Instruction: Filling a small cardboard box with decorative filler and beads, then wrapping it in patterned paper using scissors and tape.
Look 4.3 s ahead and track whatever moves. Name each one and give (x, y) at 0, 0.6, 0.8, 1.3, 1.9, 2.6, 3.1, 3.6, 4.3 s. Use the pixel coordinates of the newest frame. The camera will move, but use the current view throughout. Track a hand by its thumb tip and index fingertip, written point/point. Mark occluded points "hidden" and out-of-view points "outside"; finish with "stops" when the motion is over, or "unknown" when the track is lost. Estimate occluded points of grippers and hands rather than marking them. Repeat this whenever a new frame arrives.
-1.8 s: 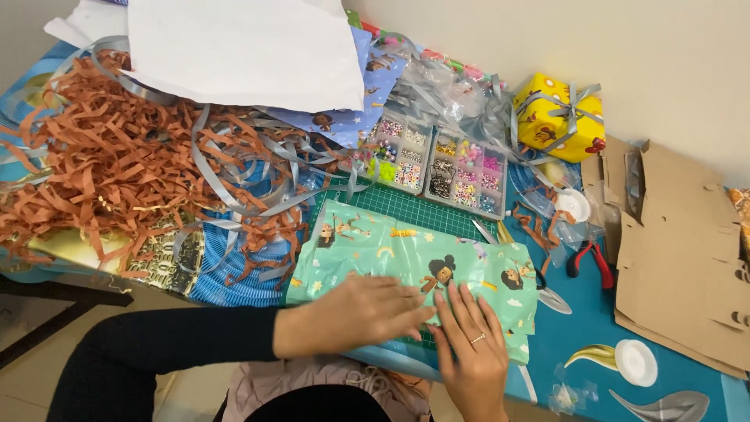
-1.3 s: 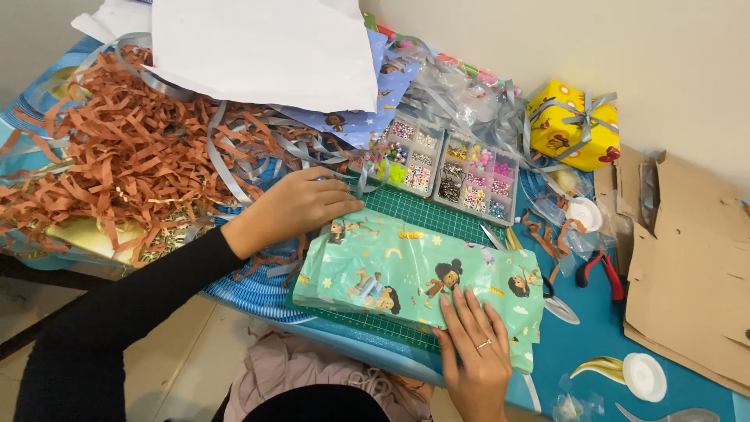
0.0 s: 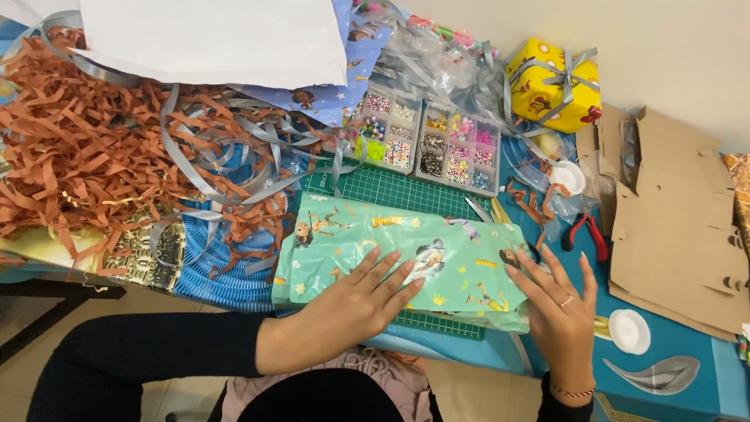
left hand: (374, 301)/(423, 284) (378, 302)/(418, 290) (378, 303)/(419, 290) (385, 307)/(414, 296) (289, 317)/(310, 307) (408, 334)/(420, 305) (418, 327)/(423, 309) (412, 315)/(422, 313) (415, 317)/(424, 310)
right hand: (513, 294)/(514, 268) (571, 328)/(552, 319) (509, 351)/(535, 351) (437, 326)/(428, 312) (436, 324)/(427, 314) (442, 324)/(430, 314) (434, 327)/(432, 310) (446, 323)/(435, 317) (526, 341)/(533, 330)

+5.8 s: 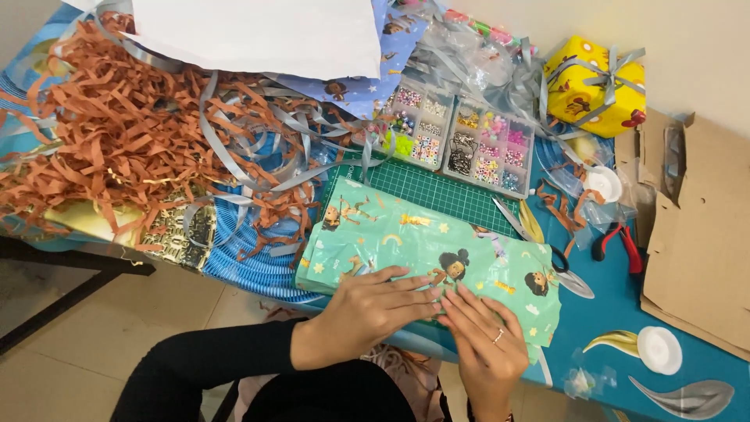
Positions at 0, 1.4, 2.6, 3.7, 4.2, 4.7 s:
roll of clear tape: (0, 0) hidden hidden (291, 155) (441, 377) (462, 360)
black-handled scissors: (524, 233) (524, 233) (545, 251) hidden (576, 412) outside
left hand: (424, 319)/(436, 306) (246, 232)/(247, 223) (294, 163)/(258, 179) (212, 201)/(267, 185) (401, 421)/(426, 412) (421, 401)/(443, 366)
right hand: (444, 316)/(443, 302) (577, 288)/(582, 270) (552, 296)/(567, 272) (696, 387)/(704, 362) (519, 396)/(501, 368) outside

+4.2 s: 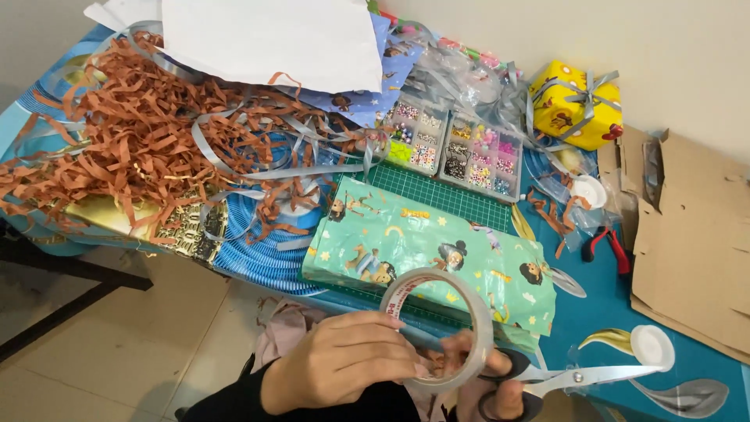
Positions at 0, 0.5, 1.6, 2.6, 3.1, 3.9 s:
roll of clear tape: (436, 329) (456, 330) (440, 324) (473, 320) (480, 328) (426, 359)
black-handled scissors: (562, 379) (542, 419) (472, 406) (465, 402) (448, 396) (552, 370)
left hand: (400, 372)/(422, 368) (418, 354)/(438, 328) (438, 382)/(426, 375) (429, 361)/(425, 343) (429, 340)/(419, 349) (433, 370)/(429, 350)
right hand: (512, 381)/(495, 351) outside/(465, 418) (450, 360)/(448, 353) (452, 343)/(463, 337) (428, 331)/(444, 322) (491, 352)/(458, 368)

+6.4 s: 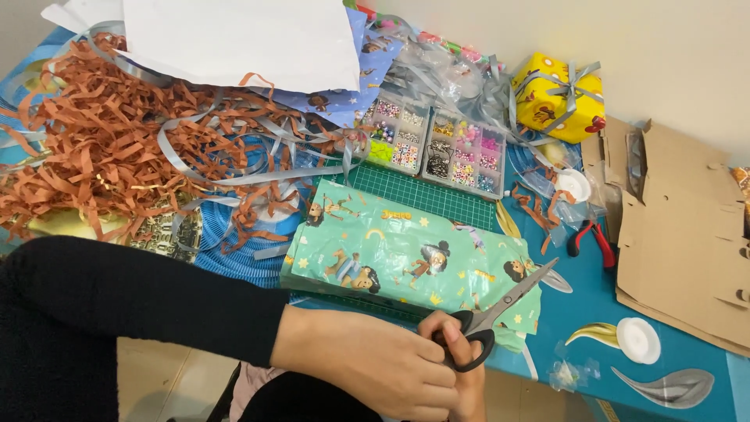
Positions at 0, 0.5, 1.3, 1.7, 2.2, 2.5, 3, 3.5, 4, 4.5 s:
roll of clear tape: hidden (426, 381) (413, 361) (411, 373) (424, 365) (403, 358) (367, 282) (340, 258) (360, 250) (371, 250)
black-handled scissors: (495, 312) (539, 397) (519, 411) (512, 406) (504, 395) (514, 366) (525, 333) (486, 275) (479, 267) (473, 266)
left hand: (439, 395)/(418, 393) (435, 339)/(408, 329) (423, 297)/(393, 313) (422, 324)/(393, 323) (440, 333)/(407, 327) (444, 331)/(414, 305) (412, 211)/(384, 230) (403, 196)/(396, 218) (407, 204)/(389, 215) (411, 208)/(392, 218)
right hand: (447, 414)/(411, 396) (442, 387)/(429, 368) (438, 386)/(434, 381) (442, 397)/(433, 396) (477, 377)/(489, 377) (497, 381)/(492, 322) (524, 360)/(561, 355) (525, 313)/(552, 309) (514, 307)/(537, 293) (508, 305)/(545, 310)

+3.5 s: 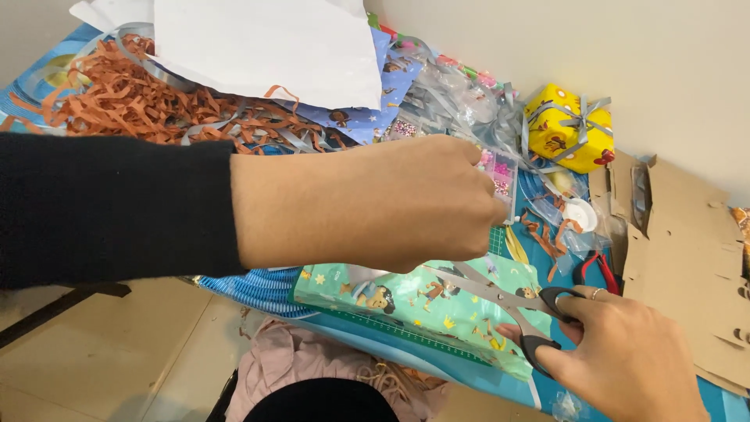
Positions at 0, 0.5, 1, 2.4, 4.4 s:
roll of clear tape: (368, 273) (387, 266) (396, 266) (402, 265) (326, 287)
black-handled scissors: (506, 299) (501, 291) (495, 290) (482, 272) (581, 325)
left hand: (435, 217)/(426, 237) (437, 224)/(418, 233) (439, 229)/(419, 237) (444, 222)/(435, 221) (383, 380)/(395, 355)
right hand: (539, 339)/(566, 336) (529, 332)/(551, 319) (523, 330)/(559, 337) (511, 300)/(539, 319) (427, 367)/(421, 378)

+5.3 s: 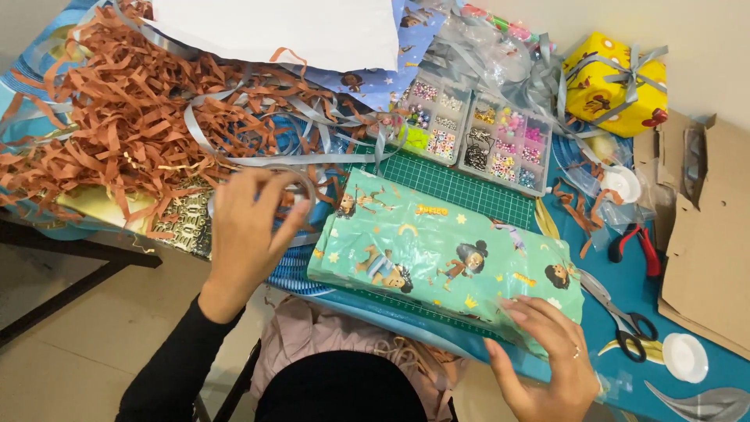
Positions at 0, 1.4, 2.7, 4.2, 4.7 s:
small piece of clear tape: (504, 305) (460, 285) (454, 315) (460, 303) (462, 309)
left hand: (316, 212)/(303, 188) (426, 307)/(450, 275) (424, 298)/(456, 289) (424, 299)/(449, 293) (424, 299)/(448, 291)
right hand: (488, 337)/(509, 311) (455, 322)/(492, 283) (427, 411)/(452, 327) (436, 393)/(455, 317) (423, 375)/(470, 316)

